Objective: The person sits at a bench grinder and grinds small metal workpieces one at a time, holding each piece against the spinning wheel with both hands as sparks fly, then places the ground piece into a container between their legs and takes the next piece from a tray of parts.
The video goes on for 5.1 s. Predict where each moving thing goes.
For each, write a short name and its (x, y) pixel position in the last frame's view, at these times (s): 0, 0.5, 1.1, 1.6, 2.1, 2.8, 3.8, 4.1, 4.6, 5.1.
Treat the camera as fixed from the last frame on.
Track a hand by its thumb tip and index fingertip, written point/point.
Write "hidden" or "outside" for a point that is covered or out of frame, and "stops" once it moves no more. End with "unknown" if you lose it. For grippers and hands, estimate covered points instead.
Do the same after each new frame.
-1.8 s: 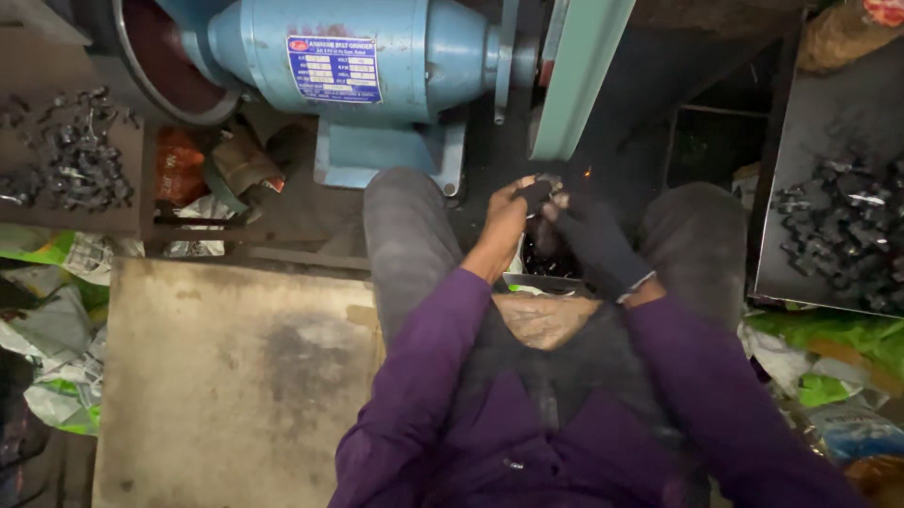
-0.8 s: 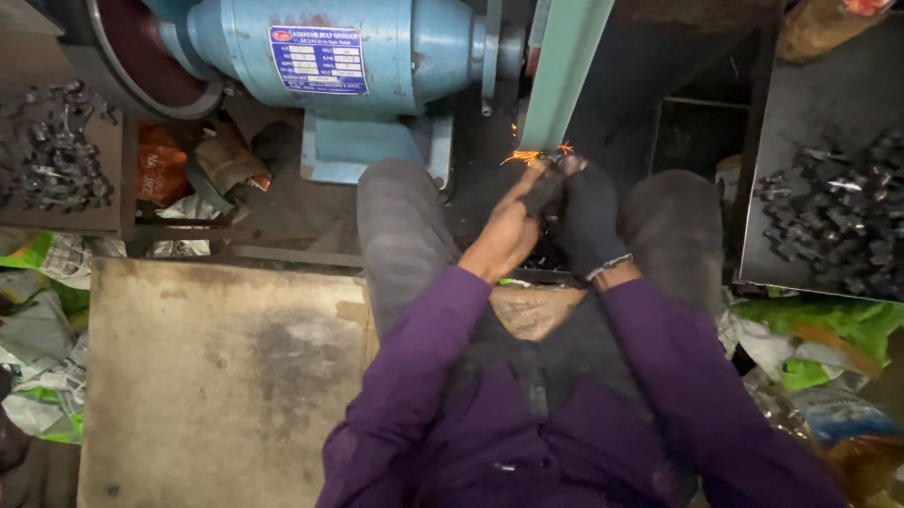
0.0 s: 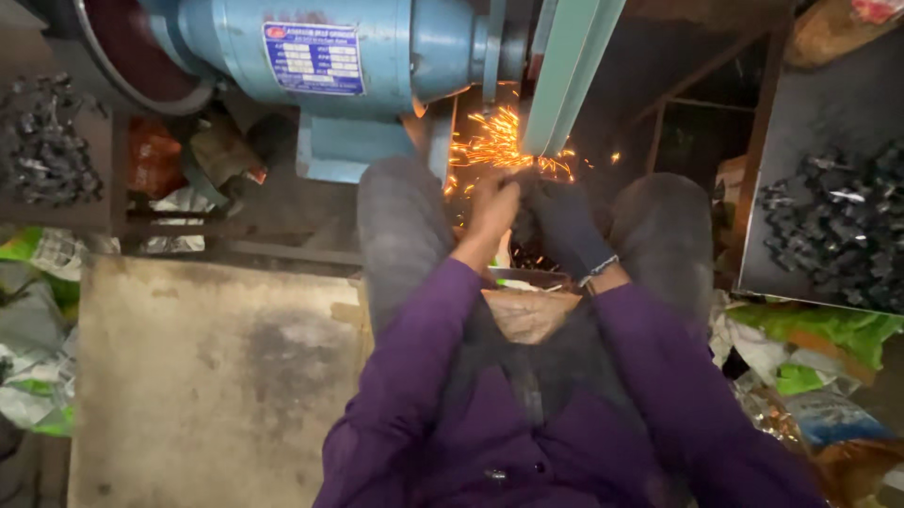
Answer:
small dark metal workpiece: (534, 171) (562, 162) hidden hidden hidden hidden hidden hidden hidden hidden
small dark metal workpiece: hidden hidden hidden (539, 192) (538, 173) (536, 169) (551, 170) (534, 175) (533, 200) (586, 186)
left hand: (517, 187)/(530, 182) (527, 194)/(540, 167) (561, 293)/(608, 285) (510, 215)/(520, 178) (514, 201)/(525, 178) (524, 175)/(545, 174) (533, 190)/(549, 166) (517, 198)/(530, 187) (506, 197)/(521, 176) (553, 236)/(573, 228)
right hand: (528, 190)/(520, 198) (572, 151)/(558, 160) (765, 205)/(763, 191) (561, 204)/(555, 198) (542, 175)/(535, 183) (547, 177)/(533, 184) (564, 181)/(553, 184) (534, 203)/(527, 211) (530, 207)/(542, 192) (627, 177)/(624, 177)

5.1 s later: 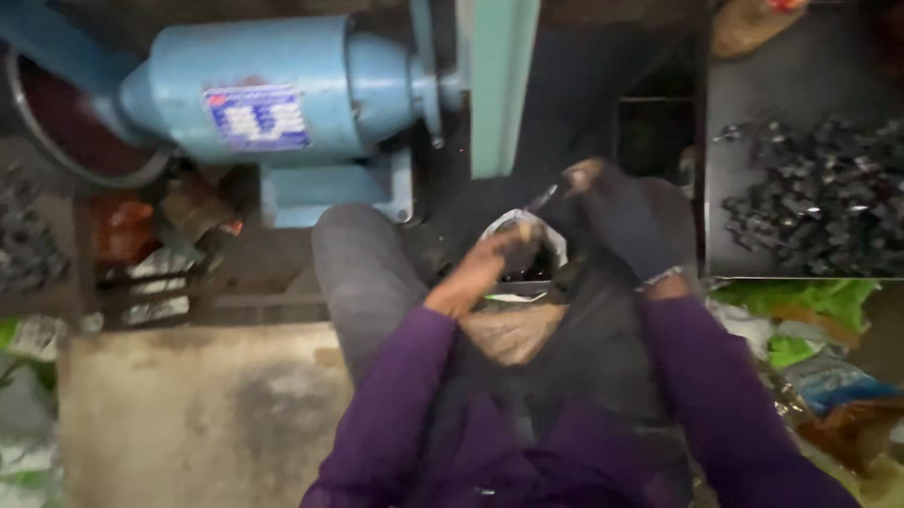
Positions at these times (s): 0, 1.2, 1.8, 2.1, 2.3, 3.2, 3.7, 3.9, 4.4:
small dark metal workpiece: (730, 133) (495, 187) (500, 205) (500, 187) (503, 192) (498, 192) (494, 212) (499, 212) (572, 200)
left hand: (523, 247)/(541, 237) (479, 220)/(494, 202) (493, 206)/(507, 197) (487, 195)/(508, 185) (489, 213)/(497, 190) (487, 224)/(496, 192) (480, 211)/(496, 192) (473, 217)/(484, 197) (545, 263)/(551, 205)
right hand: (582, 182)/(580, 182) (501, 197)/(495, 205) (508, 216)/(501, 219) (506, 182)/(507, 197) (507, 209)/(504, 204) (502, 218)/(497, 223) (489, 225)/(489, 226) (500, 223)/(503, 208) (589, 215)/(585, 197)

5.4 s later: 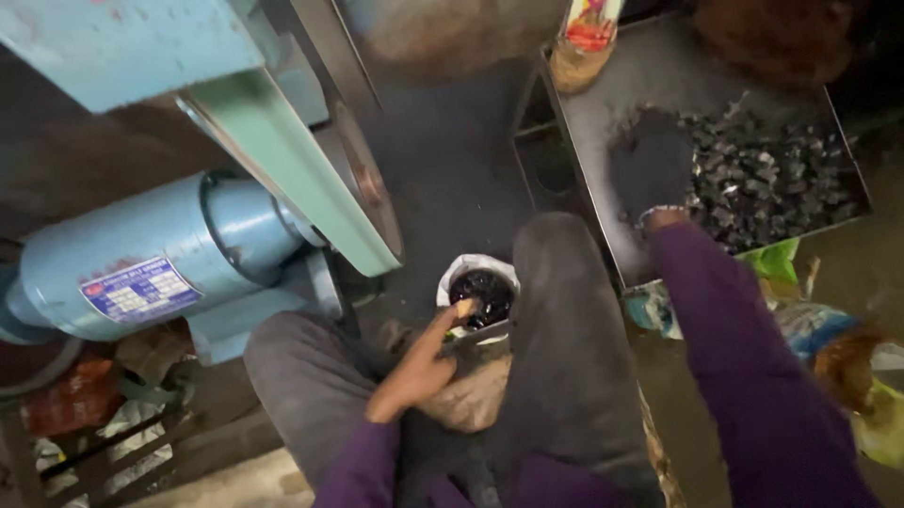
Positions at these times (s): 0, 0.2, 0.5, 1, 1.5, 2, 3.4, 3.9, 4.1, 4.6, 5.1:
small dark metal workpiece: hidden hidden (440, 249) (407, 263) (412, 268) (410, 267) (410, 265) (418, 249) (445, 257) hidden hidden
left hand: (446, 357)/(451, 308) (452, 346)/(457, 304) (427, 297)/(424, 273) (409, 288)/(413, 273) (411, 286)/(412, 266) (403, 276)/(419, 263) (405, 276)/(414, 265) (417, 284)/(418, 256) (438, 306)/(445, 269) (459, 321)/(469, 288) (409, 307)/(402, 280)
right hand: (620, 133)/(633, 117) (620, 142)/(622, 129) (457, 260)/(456, 234) (416, 274)/(413, 281) (420, 290)/(419, 278) (417, 286)/(417, 288) (412, 292)/(415, 290) (423, 235)/(417, 241) (451, 247)/(451, 247) (589, 145)/(596, 135) (425, 304)/(420, 308)

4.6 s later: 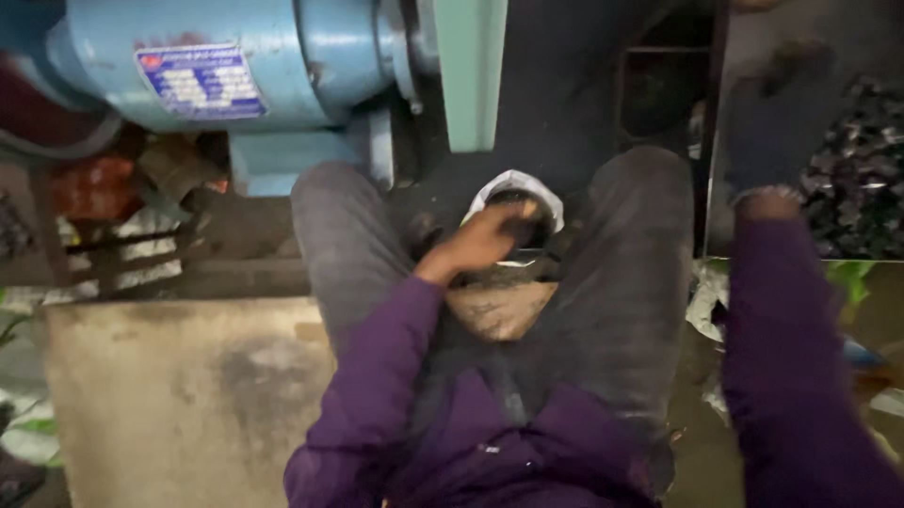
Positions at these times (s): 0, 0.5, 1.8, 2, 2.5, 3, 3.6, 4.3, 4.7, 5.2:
small dark metal workpiece: hidden (468, 181) (483, 168) (475, 204) (493, 162) (487, 155) (518, 153) hidden hidden hidden
small dark metal workpiece: hidden hidden hidden hidden hidden hidden hidden hidden (480, 192) (491, 156)
left hand: (509, 233)/(532, 203) (466, 202)/(467, 171) (474, 184)/(484, 166) (473, 176)/(475, 161) (482, 181)/(490, 156) (473, 168)/(486, 161) (494, 189)/(507, 162) (489, 213)/(503, 174) (468, 193)/(475, 178) (469, 193)/(477, 163)
right hand: (743, 80)/(756, 71) (490, 204)/(481, 206) (492, 192)/(493, 178) (485, 195)/(474, 192) (499, 176)/(493, 176) (482, 184)/(476, 194) (538, 136)/(520, 140) (603, 155)/(614, 116) (479, 229)/(472, 233) (487, 167)/(480, 174)

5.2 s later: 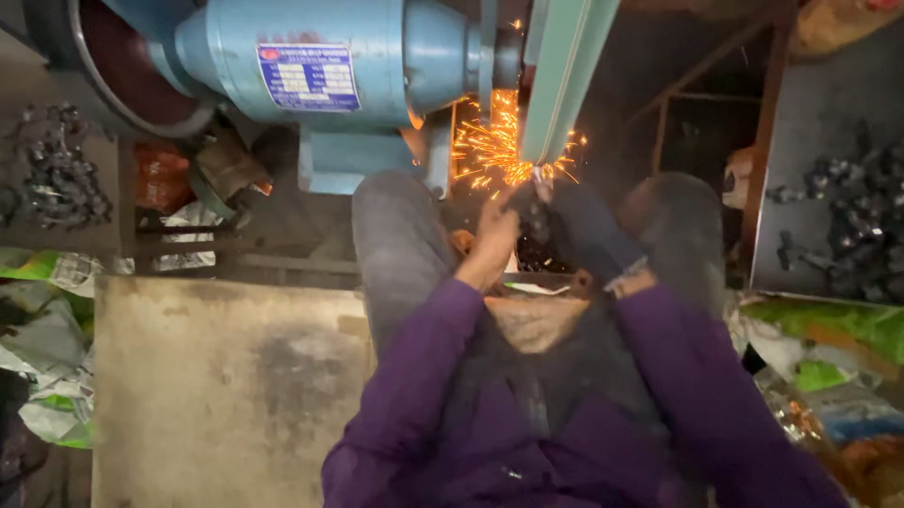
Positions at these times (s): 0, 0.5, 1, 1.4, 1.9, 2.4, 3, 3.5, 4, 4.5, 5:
small dark metal workpiece: (540, 179) (541, 184) (539, 186) (559, 167) (543, 173) (533, 203) (583, 221) hidden hidden hidden hidden
small dark metal workpiece: (784, 195) (784, 195) (784, 195) (784, 195) (784, 195) (784, 195) (784, 195) (603, 186) (515, 204) (547, 186) (541, 177)
left hand: (515, 212)/(526, 184) (523, 201)/(544, 181) (521, 202)/(531, 186) (547, 200)/(556, 170) (525, 202)/(538, 186) (508, 202)/(523, 180) (546, 267)/(564, 251) (533, 230)/(553, 194) (517, 214)/(518, 184) (516, 215)/(517, 191) (525, 195)/(546, 181)
right hand: (542, 185)/(534, 192) (546, 191)/(539, 201) (552, 205)/(554, 188) (570, 172)/(558, 172) (539, 209)/(534, 211) (529, 217)/(542, 210) (708, 187)/(721, 169) (626, 184)/(621, 176) (532, 228)/(524, 232) (545, 185)/(531, 191) (551, 194)/(542, 199)

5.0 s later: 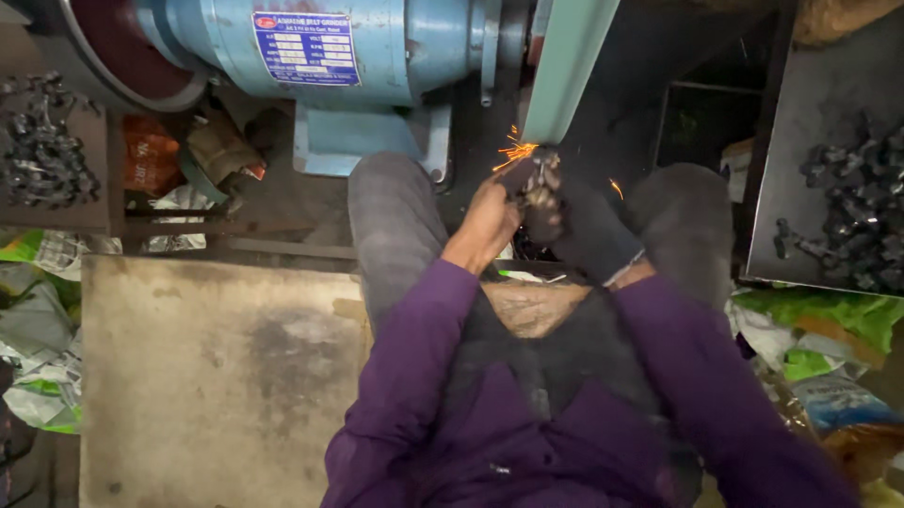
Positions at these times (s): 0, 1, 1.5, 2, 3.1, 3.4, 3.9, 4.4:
small dark metal workpiece: (541, 161) (562, 150) (534, 170) (542, 168) hidden hidden hidden hidden
small dark metal workpiece: hidden hidden hidden hidden hidden (550, 181) (524, 178) (525, 186)
left hand: (525, 179)/(546, 164) (546, 191)/(554, 153) (519, 179)/(526, 163) (521, 183)/(536, 159) (564, 240)/(585, 211) (529, 192)/(537, 159) (503, 204)/(512, 164) (511, 196)/(519, 174)
right hand: (551, 178)/(541, 183) (576, 148)/(562, 161) (532, 178)/(526, 186) (556, 160)/(549, 158) (815, 167)/(819, 148) (569, 188)/(562, 181) (536, 200)/(527, 210) (539, 197)/(531, 207)

